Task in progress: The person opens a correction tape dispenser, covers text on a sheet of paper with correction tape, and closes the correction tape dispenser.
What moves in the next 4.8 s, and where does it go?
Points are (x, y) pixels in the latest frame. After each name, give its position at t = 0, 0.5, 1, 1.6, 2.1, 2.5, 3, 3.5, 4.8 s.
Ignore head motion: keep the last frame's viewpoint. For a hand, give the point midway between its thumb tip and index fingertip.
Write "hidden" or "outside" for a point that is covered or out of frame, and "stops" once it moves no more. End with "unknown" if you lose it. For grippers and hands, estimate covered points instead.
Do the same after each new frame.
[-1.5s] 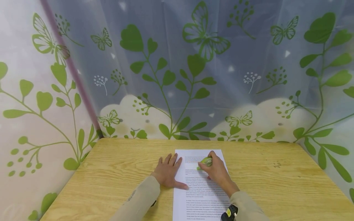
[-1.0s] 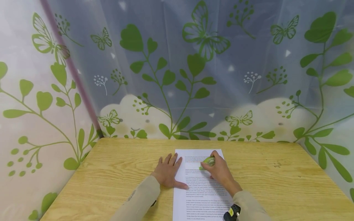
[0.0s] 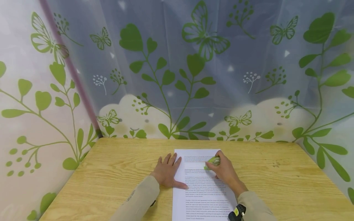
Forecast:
green correction tape dispenser: (213, 161) (216, 162) (219, 162) (222, 162) (225, 162) (227, 162) (229, 162) (230, 162) (234, 160)
right hand: (209, 159) (211, 159) (214, 159) (217, 159) (220, 159) (222, 160) (223, 159) (224, 159) (232, 151)

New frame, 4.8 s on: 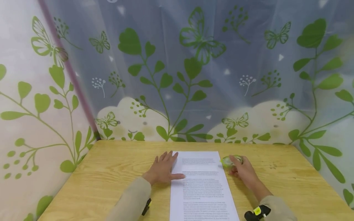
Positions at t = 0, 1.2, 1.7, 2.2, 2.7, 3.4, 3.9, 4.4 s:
green correction tape dispenser: (231, 161) (215, 158) (207, 159) (205, 161) (205, 163) (205, 164) (202, 163) (200, 161)
left hand: (181, 161) (188, 157) (198, 160) (201, 165) (198, 167) (191, 166) (189, 159) (192, 159)
right hand: (229, 153) (213, 152) (206, 153) (204, 155) (204, 157) (204, 158) (203, 156) (202, 154)

